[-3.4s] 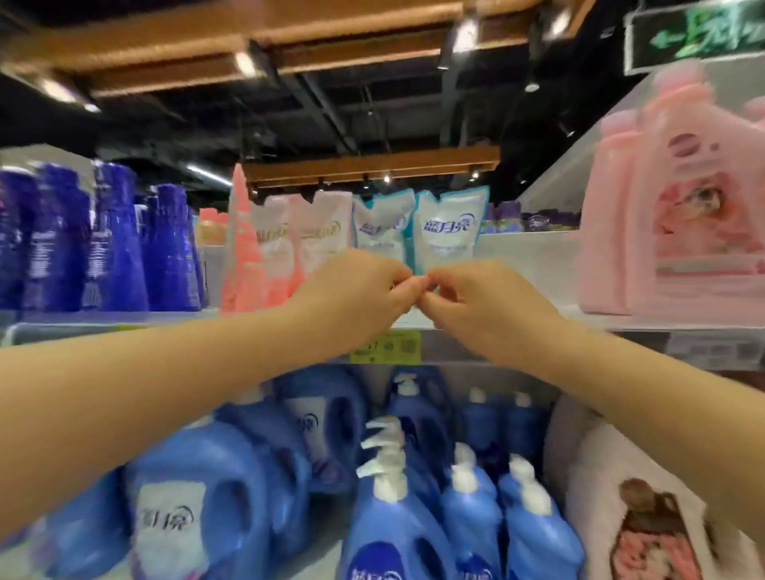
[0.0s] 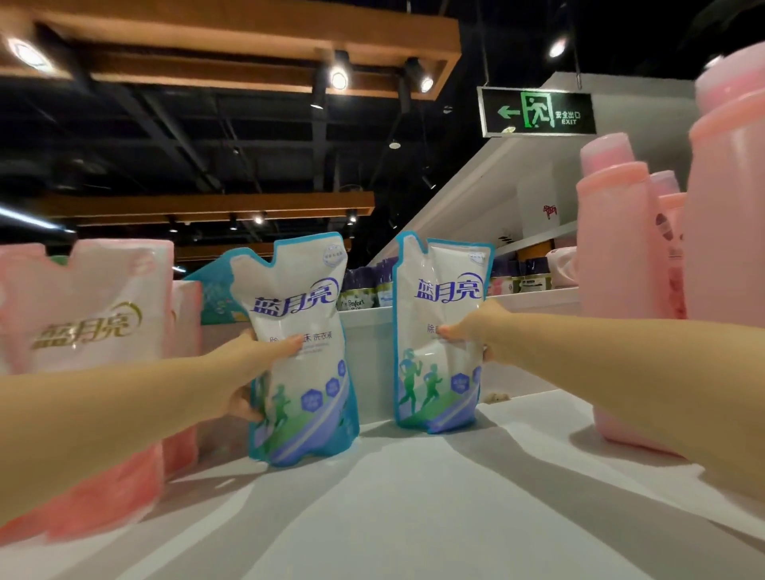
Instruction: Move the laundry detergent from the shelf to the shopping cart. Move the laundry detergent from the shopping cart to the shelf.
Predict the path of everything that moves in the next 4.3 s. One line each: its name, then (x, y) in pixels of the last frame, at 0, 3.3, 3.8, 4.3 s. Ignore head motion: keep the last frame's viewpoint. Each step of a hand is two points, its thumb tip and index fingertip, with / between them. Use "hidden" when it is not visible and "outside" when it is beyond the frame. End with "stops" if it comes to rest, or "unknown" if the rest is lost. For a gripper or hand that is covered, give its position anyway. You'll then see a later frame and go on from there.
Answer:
white and teal detergent pouch: (299, 349) (374, 341) stops
white and teal detergent pouch: (220, 299) (284, 215) (265, 367) (304, 363)
left hand: (317, 338)/(297, 335) (314, 339)/(297, 360) (315, 369)/(284, 330) (290, 364)/(278, 354)
right hand: (430, 330)/(458, 324) (290, 83)/(304, 89) unknown

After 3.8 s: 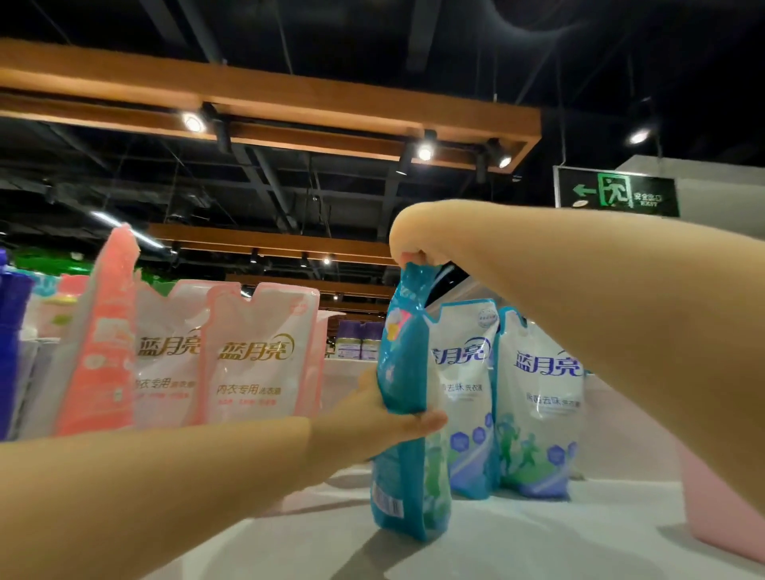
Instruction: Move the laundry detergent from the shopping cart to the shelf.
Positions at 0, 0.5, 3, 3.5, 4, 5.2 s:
white and teal detergent pouch: (540, 404) (540, 404) (541, 400) (565, 406) (593, 414) (582, 412)
white and teal detergent pouch: (411, 404) (431, 405) (419, 405) stops
left hand: (440, 413)/(406, 375) (419, 405)/(399, 394) (510, 366)/(502, 367) unknown

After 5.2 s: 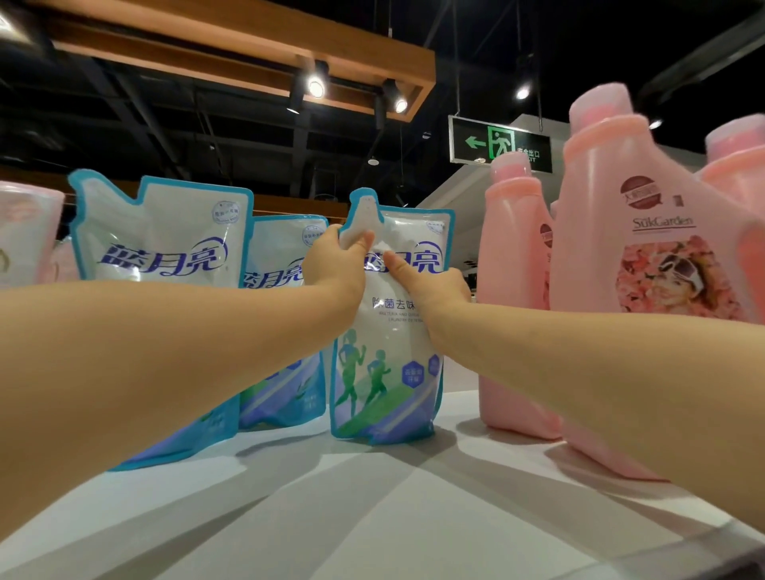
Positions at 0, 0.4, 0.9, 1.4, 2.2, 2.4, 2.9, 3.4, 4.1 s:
white and teal detergent pouch: (390, 321) (385, 301) (389, 311) (367, 322) stops
white and teal detergent pouch: (165, 313) (165, 313) (165, 313) (165, 313) (165, 313) (165, 313) (165, 313) (127, 319) (140, 322)
left hand: (365, 223)/(357, 231) (354, 208)/(345, 210) (356, 230)/(331, 221) (353, 238)/(355, 221) (330, 263)/(335, 216) (309, 261)/(321, 202) (266, 254)/(293, 218) (195, 379)/(231, 324) (128, 364)/(223, 337)
right hand: (377, 244)/(416, 276) (373, 230)/(412, 253) (379, 243)/(408, 266) (376, 266)/(405, 286) (339, 336)/(418, 299) (340, 298)/(410, 245) (281, 326)/(284, 306) (258, 399)/(208, 330) (282, 389)/(224, 380)

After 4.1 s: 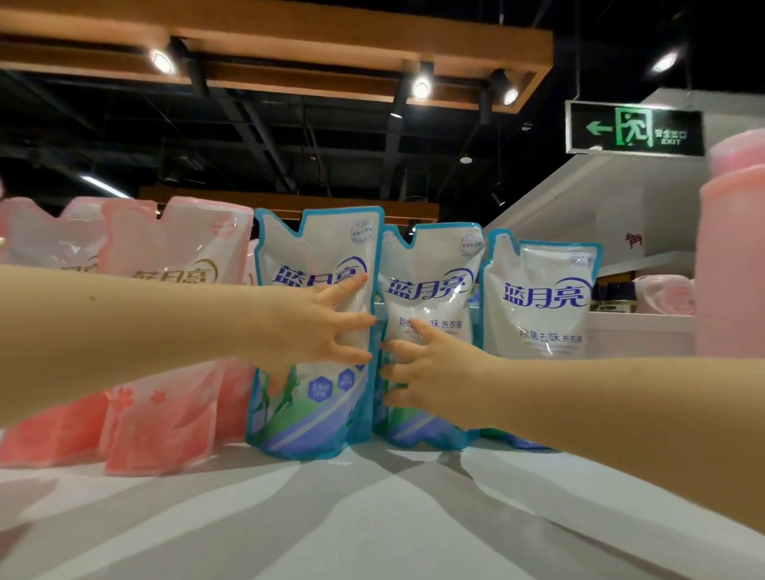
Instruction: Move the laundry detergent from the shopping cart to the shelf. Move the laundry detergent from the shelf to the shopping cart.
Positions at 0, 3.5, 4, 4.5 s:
white and teal detergent pouch: (316, 332) (334, 320) stops
left hand: (296, 369)/(376, 348) (145, 353)/(190, 332) outside outside
right hand: (433, 408)/(375, 391) (403, 414)/(375, 410) outside outside

